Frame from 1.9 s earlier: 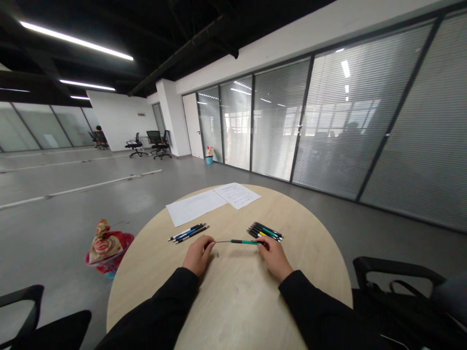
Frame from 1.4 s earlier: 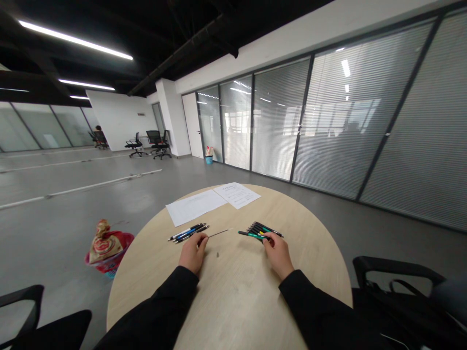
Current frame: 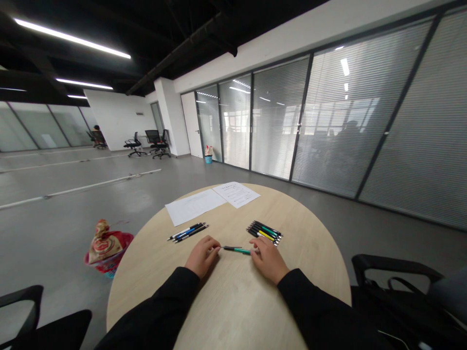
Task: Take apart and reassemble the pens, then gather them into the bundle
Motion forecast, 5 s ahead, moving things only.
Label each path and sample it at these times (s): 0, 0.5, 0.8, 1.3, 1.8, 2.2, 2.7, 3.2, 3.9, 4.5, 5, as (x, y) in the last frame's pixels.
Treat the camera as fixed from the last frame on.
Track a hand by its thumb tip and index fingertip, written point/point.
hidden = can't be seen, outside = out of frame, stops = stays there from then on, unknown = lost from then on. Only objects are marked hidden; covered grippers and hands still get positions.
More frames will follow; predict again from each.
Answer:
thin pen refill: (231, 248) (234, 251) (234, 252) (236, 257) stops
left hand: (220, 246)/(220, 251) (221, 250)/(222, 253) (218, 252)/(219, 255) (223, 262)/(224, 262) (223, 264)/(225, 265) (223, 265)/(225, 265) (212, 249)/(216, 249) (208, 253)/(216, 247) (208, 253)/(217, 247) (210, 251)/(217, 248) (225, 254)/(227, 256)
right hand: (253, 251)/(249, 245) (251, 255)/(250, 257) (253, 253)/(251, 256) (251, 256)/(250, 260) (251, 258)/(250, 260) (251, 258)/(250, 260) (254, 250)/(253, 254) (258, 248)/(253, 249) (266, 242)/(259, 242) (268, 239)/(264, 240) (252, 250)/(250, 253)

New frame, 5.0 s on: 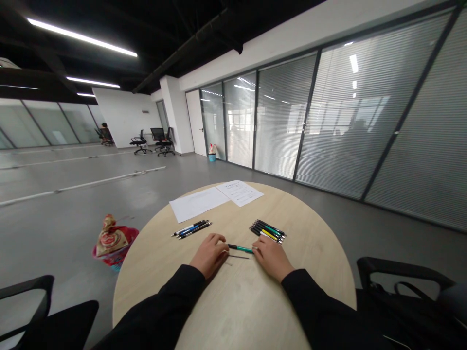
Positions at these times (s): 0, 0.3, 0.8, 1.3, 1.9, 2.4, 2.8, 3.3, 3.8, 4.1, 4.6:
green pen barrel with black grip: (242, 249) (242, 249) (248, 238) (252, 231) (257, 233) (254, 237) (253, 238) (247, 245) stops
thin pen refill: (238, 257) (238, 257) (238, 256) (238, 255) (228, 238) (225, 236) (226, 240) (228, 247) (228, 244) hidden hidden
left hand: (227, 251)/(229, 253) (228, 252)/(229, 257) (230, 251)/(230, 258) (229, 250)/(230, 254) (218, 240)/(219, 244) (215, 239)/(216, 242) (215, 242)/(218, 245) (220, 247)/(225, 249) (224, 247)/(227, 245) (225, 246)/(226, 250) (225, 246)/(226, 250)
right hand: (255, 248)/(252, 251) (255, 248)/(254, 252) (261, 242)/(258, 244) (265, 238)/(263, 240) (270, 237)/(267, 239) (268, 240)/(265, 242) (268, 240)/(264, 241) (262, 244)/(259, 246) (261, 245)/(258, 247) (260, 246)/(258, 249) (258, 249)/(253, 249)

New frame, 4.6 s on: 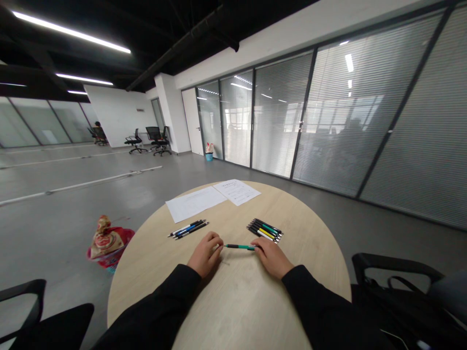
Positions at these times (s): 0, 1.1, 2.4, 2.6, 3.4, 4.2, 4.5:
small pen spring: (225, 262) (225, 262) hidden hidden (220, 243) stops
left hand: (222, 246)/(224, 250) (222, 250)/(224, 246) (225, 253)/(226, 257) (222, 247)/(222, 251) (219, 239)/(214, 242) (220, 240)/(216, 244) (221, 241)/(217, 244)

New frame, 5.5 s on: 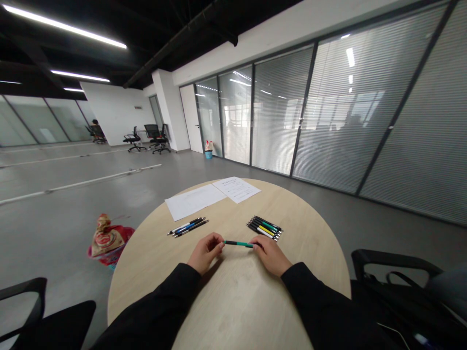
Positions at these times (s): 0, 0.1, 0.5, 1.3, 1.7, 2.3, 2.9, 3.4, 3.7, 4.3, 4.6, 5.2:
silver pen tip cone: hidden hidden (217, 248) (217, 243) (217, 240) (221, 240) (223, 243) (223, 244) stops
left hand: (226, 244)/(223, 246) (226, 244)/(223, 245) (213, 238)/(213, 241) (222, 246)/(216, 253) (219, 239)/(217, 246) (223, 241)/(221, 245) (224, 243)/(222, 246) (223, 244)/(222, 247) (223, 244)/(222, 247) (224, 246)/(222, 249) stops

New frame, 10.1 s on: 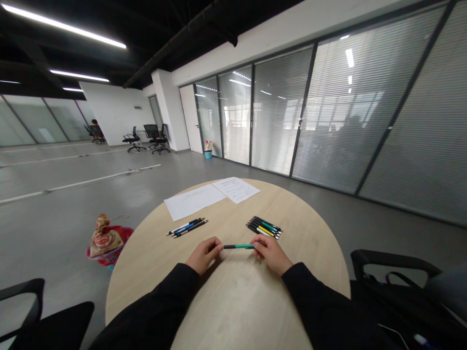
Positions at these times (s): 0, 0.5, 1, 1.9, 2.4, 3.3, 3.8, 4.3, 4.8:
green pen barrel with black grip: (239, 247) (226, 248) (226, 254) (228, 255) (226, 255) (225, 250) (235, 246) (239, 248) (256, 237)
silver pen tip cone: (222, 247) (214, 236) (223, 233) (225, 233) (223, 234) (214, 235) (218, 241) (221, 243) (244, 228)
left hand: (225, 245)/(219, 253) (218, 235)/(215, 241) (226, 241)/(227, 245) (229, 244)/(228, 251) (228, 244)/(226, 251) (222, 238)/(219, 246) stops
right hand: (252, 243)/(251, 246) (242, 265)/(234, 266) (231, 284)/(229, 283) (230, 286)/(229, 286) (230, 285)/(229, 286) (237, 271)/(231, 270) (249, 252)/(244, 248) (257, 253)/(254, 254) (270, 246)/(267, 248)

